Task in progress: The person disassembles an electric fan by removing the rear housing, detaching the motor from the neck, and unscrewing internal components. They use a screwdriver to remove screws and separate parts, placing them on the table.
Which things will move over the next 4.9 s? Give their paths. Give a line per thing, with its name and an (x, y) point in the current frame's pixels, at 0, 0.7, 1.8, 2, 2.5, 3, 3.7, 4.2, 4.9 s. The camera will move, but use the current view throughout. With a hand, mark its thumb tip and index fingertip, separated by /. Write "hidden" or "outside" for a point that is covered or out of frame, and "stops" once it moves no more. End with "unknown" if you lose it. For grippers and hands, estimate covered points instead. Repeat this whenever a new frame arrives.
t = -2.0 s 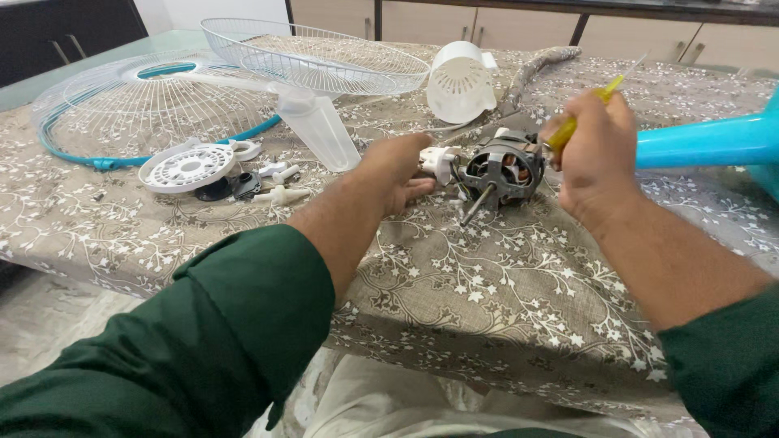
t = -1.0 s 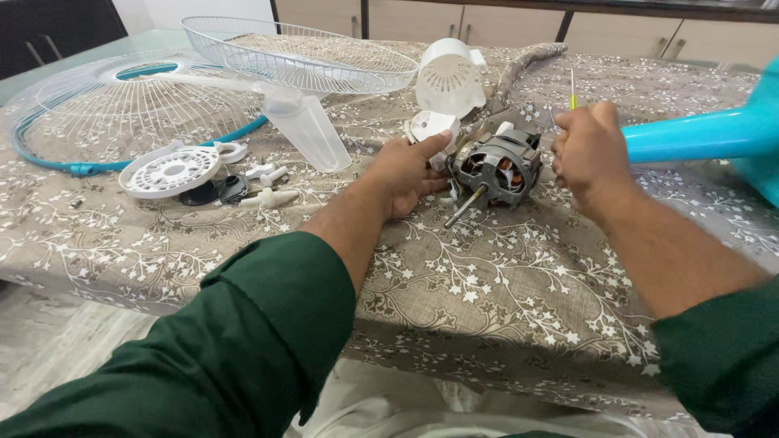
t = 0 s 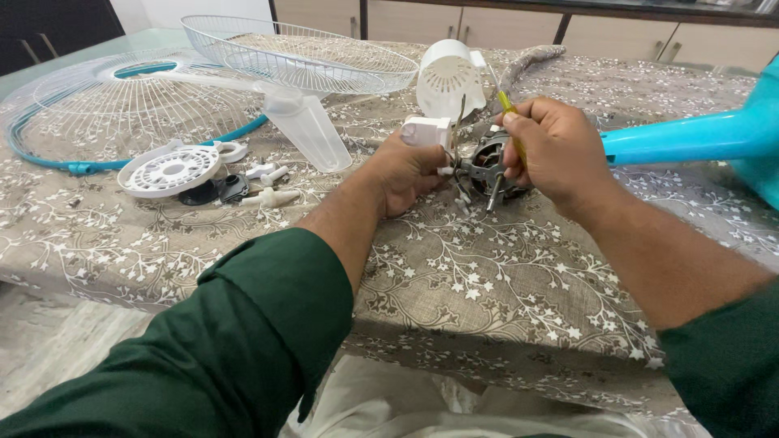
yellow screwdriver: (508, 109) (535, 157) (541, 131) (539, 121) (505, 178) (502, 177) (502, 176) stops
flat metal link arm: (460, 116) hidden hidden hidden (452, 131) stops
left hand: (448, 159)/(440, 134) (455, 138)/(446, 146) (452, 135)/(437, 133) (449, 138)/(436, 134) stops
right hand: (508, 120)/(499, 132) (485, 194)/(516, 142) (510, 186)/(526, 137) (553, 142)/(558, 143) (511, 189)/(519, 182) (519, 179)/(518, 191) (523, 177)/(524, 190) (513, 162)/(523, 186) (524, 155)/(538, 155)

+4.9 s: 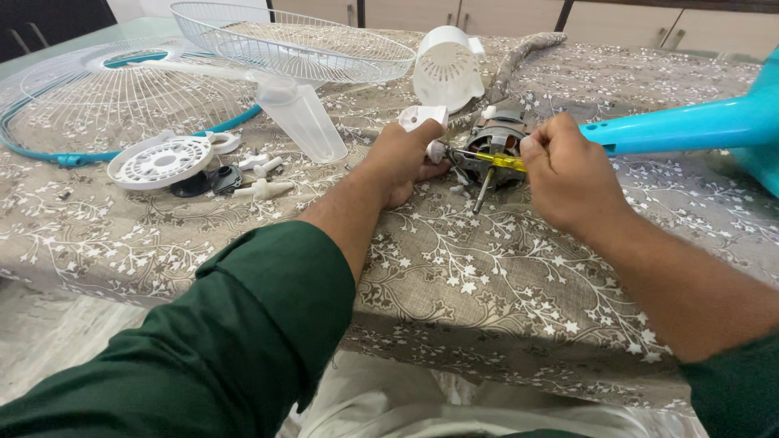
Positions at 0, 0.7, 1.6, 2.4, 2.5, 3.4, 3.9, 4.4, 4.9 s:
yellow screwdriver: (503, 162) (501, 170) (501, 150) (496, 156) (495, 157) (497, 156) (491, 155) (489, 152) (486, 149)
grey metal fan motor: (497, 142) (496, 143) (492, 145) (492, 142) (491, 140) (485, 146) (477, 151) stops
left hand: (442, 129)/(435, 123) (441, 128)/(431, 126) (438, 128)/(433, 127) (435, 128)/(430, 126) (436, 129)/(431, 127) (438, 129)/(432, 127) (430, 119)/(406, 115) (435, 134)/(430, 118) (439, 152)/(444, 142)
right hand: (520, 144)/(534, 145) (522, 146)/(541, 156) (510, 148)/(534, 139) (514, 151)/(536, 130) (501, 158)/(527, 131) (482, 162)/(509, 126) (488, 163)/(495, 140) (480, 163)/(490, 137) (501, 137)/(496, 131)

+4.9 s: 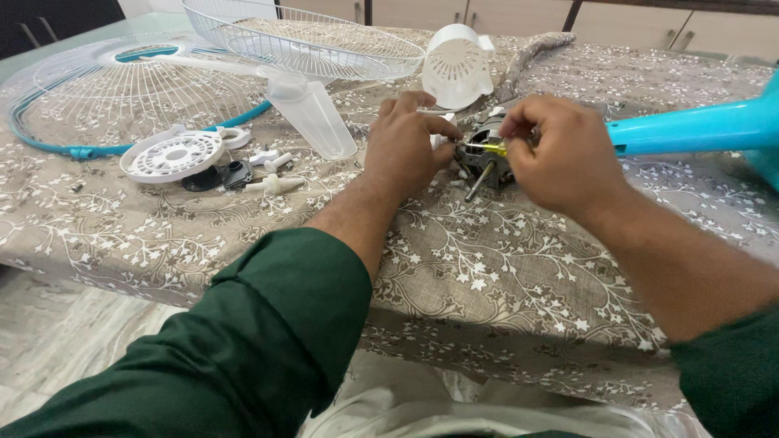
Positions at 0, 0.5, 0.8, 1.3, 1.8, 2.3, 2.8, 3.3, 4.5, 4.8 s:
yellow screwdriver: (498, 148) (555, 142) (551, 147) (542, 149) (542, 146) (542, 154) stops
flat metal link arm: hidden hidden (461, 126) (424, 107) (340, 145) (356, 156) (356, 158) (355, 159) (369, 147) (368, 141)
left hand: (450, 151)/(456, 140) (451, 144)/(445, 141) (454, 138)/(446, 137) (400, 84)/(390, 90) (306, 118)/(307, 108) (352, 175)/(349, 162) (327, 166)/(343, 154) (331, 154)/(341, 137) (340, 154)/(339, 134) (336, 148)/(329, 141)
right hand: (514, 137)/(509, 130) (567, 126)/(574, 129) (556, 132)/(558, 135) (546, 138)/(552, 139) (545, 140)/(551, 141) (544, 142)/(548, 142) (545, 144)/(548, 145) stops

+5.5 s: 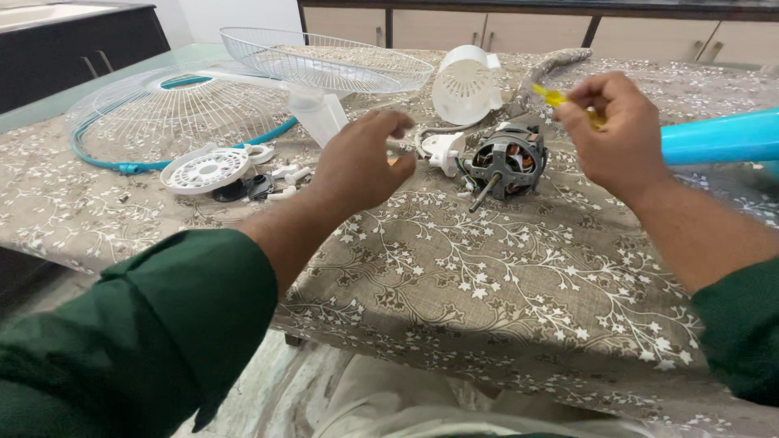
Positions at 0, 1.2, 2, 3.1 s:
yellow screwdriver: (560, 100) (209, 157) (284, 155) (275, 162)
left hand: (413, 158)/(406, 126) (201, 169)/(191, 164) (271, 164)/(259, 156) (455, 142)/(440, 135)
right hand: (565, 109)/(574, 99) (362, 268)/(363, 230) (367, 269)/(369, 231) (499, 169)/(553, 133)

